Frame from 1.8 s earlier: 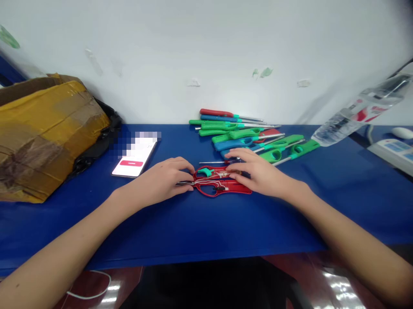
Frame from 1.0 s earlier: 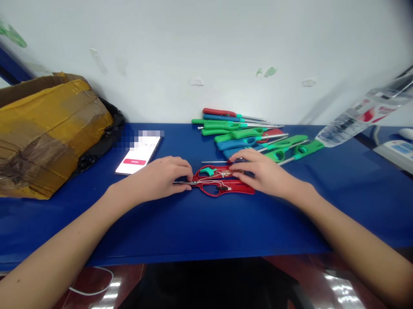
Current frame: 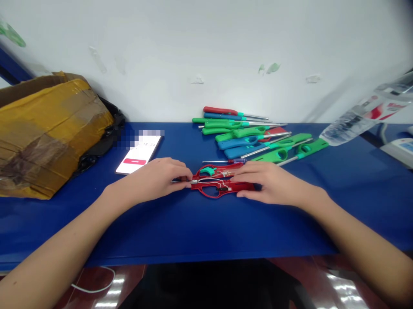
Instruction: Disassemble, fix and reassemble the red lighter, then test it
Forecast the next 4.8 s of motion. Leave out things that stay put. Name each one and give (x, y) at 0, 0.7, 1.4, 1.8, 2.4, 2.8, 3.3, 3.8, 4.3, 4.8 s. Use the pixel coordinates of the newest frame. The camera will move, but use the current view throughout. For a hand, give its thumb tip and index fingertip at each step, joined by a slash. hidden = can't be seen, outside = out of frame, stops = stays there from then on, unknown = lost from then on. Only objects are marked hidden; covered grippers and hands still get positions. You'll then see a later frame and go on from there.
small green lighter trigger: (209, 171) (209, 171) (209, 171) (209, 171) (207, 171) (206, 170) (214, 164) (261, 176) (256, 170) (245, 179)
left hand: (191, 184)/(192, 185) (192, 185)/(193, 184) (194, 184)/(190, 190) (192, 183)/(189, 189) (192, 184)/(191, 187) (194, 184)/(190, 188) (192, 184)/(191, 188) (195, 184)/(198, 181) (209, 194)/(222, 187) (211, 193)/(224, 185)
right hand: (239, 194)/(229, 184) (238, 193)/(227, 183) (238, 193)/(227, 184) (236, 191)/(229, 183) (207, 169)/(207, 168) (210, 169)/(212, 168) (209, 165)/(209, 166) (263, 176)/(262, 177) (259, 171)/(256, 172) (238, 180)/(237, 180)

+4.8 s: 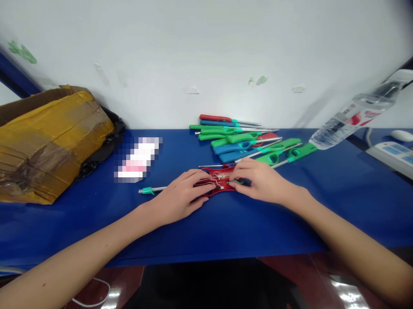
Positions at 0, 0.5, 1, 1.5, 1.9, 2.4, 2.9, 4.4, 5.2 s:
small green lighter trigger: (238, 182) (236, 187) hidden hidden hidden hidden hidden (231, 185) (207, 184)
left hand: (206, 196)/(218, 188) (206, 196)/(219, 188) (207, 196)/(218, 191) (207, 196)/(216, 190) (206, 195)/(216, 188) (209, 199)/(217, 189) (212, 189)/(216, 189) (205, 198)/(216, 190) (203, 187)/(209, 174)
right hand: (232, 183)/(231, 183) (228, 193)/(221, 190) (229, 191)/(222, 192) (228, 192)/(222, 191) (229, 192)/(223, 188) (228, 191)/(222, 191) (227, 193)/(220, 191) (237, 187)/(234, 188) (206, 180)/(202, 170)

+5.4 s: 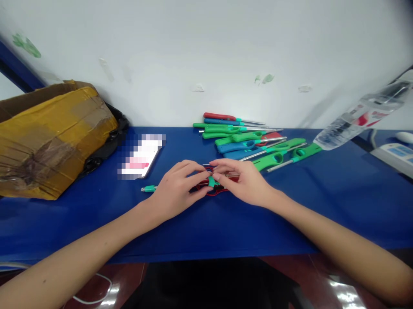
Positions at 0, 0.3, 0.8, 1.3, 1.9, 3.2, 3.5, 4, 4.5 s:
small green lighter trigger: (212, 182) (212, 185) (213, 186) (209, 185) (210, 185) (217, 189) stops
left hand: (209, 186)/(211, 176) (210, 189)/(216, 180) (207, 190)/(218, 183) (209, 191)/(209, 183) (211, 191)/(212, 182) (210, 185)/(213, 179) (209, 190)/(213, 180) (206, 189)/(208, 188) (205, 186)/(209, 187)
right hand: (215, 177)/(208, 166) (232, 175)/(225, 169) (232, 178)/(225, 174) (231, 181)/(224, 177) (237, 190)/(226, 180) (226, 195)/(220, 181) (217, 195)/(212, 190) (219, 194)/(216, 189) (220, 194)/(211, 186)

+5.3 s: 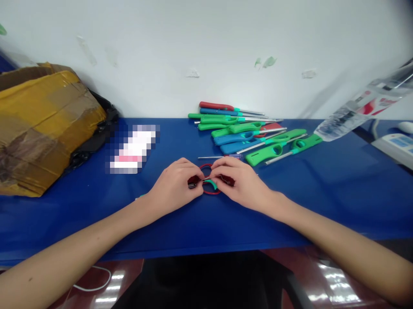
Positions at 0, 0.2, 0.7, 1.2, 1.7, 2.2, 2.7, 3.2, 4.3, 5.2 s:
red lighter body with metal nozzle: (218, 185) (218, 186) (215, 188) (216, 189) (214, 187) (210, 188) (221, 184) stops
right hand: (216, 179)/(211, 182) (215, 179)/(208, 182) (216, 178)/(212, 183) (215, 176)/(212, 180) (212, 183)/(209, 187) (213, 182)/(212, 188) (228, 189)/(215, 180) (230, 191)/(218, 174) (226, 190)/(213, 181) (226, 190)/(212, 184)

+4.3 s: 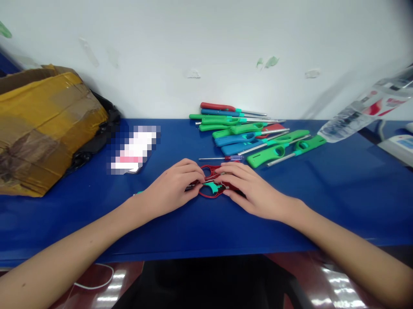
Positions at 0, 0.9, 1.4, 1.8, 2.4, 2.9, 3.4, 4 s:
left hand: (204, 185)/(207, 187) (203, 184)/(204, 187) (202, 190)/(203, 192) (201, 190)/(203, 191) (202, 189)/(204, 185) (202, 190)/(205, 189) (203, 195)/(212, 184) (202, 195)/(206, 169)
right hand: (227, 192)/(214, 183) (227, 192)/(213, 185) (228, 191)/(214, 184) (228, 191)/(214, 184) (227, 191)/(216, 180) (229, 190)/(218, 178) (239, 172)/(230, 163) (231, 169)/(222, 165)

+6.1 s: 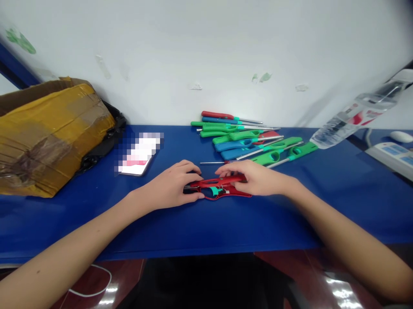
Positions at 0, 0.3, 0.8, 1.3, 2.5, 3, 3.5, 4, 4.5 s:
red lighter casing cover: (220, 181) (221, 177) (222, 174) (221, 175) (221, 174) (219, 180) (220, 186) (222, 189) (222, 190)
left hand: (204, 196)/(205, 185) (204, 197)/(205, 184) (204, 175)/(207, 175) (202, 175)/(208, 170) (204, 177)/(210, 172) (203, 175)/(210, 180) (206, 191)/(213, 184) (208, 197)/(213, 186) (208, 199)/(212, 186)
right hand: (234, 185)/(216, 177) (233, 177)/(217, 170) (229, 177)/(215, 167) (232, 180)/(229, 178) (230, 176)/(225, 173) (237, 184)/(227, 179) (239, 190)/(231, 186) (240, 194)/(231, 187) (241, 199)/(232, 189)

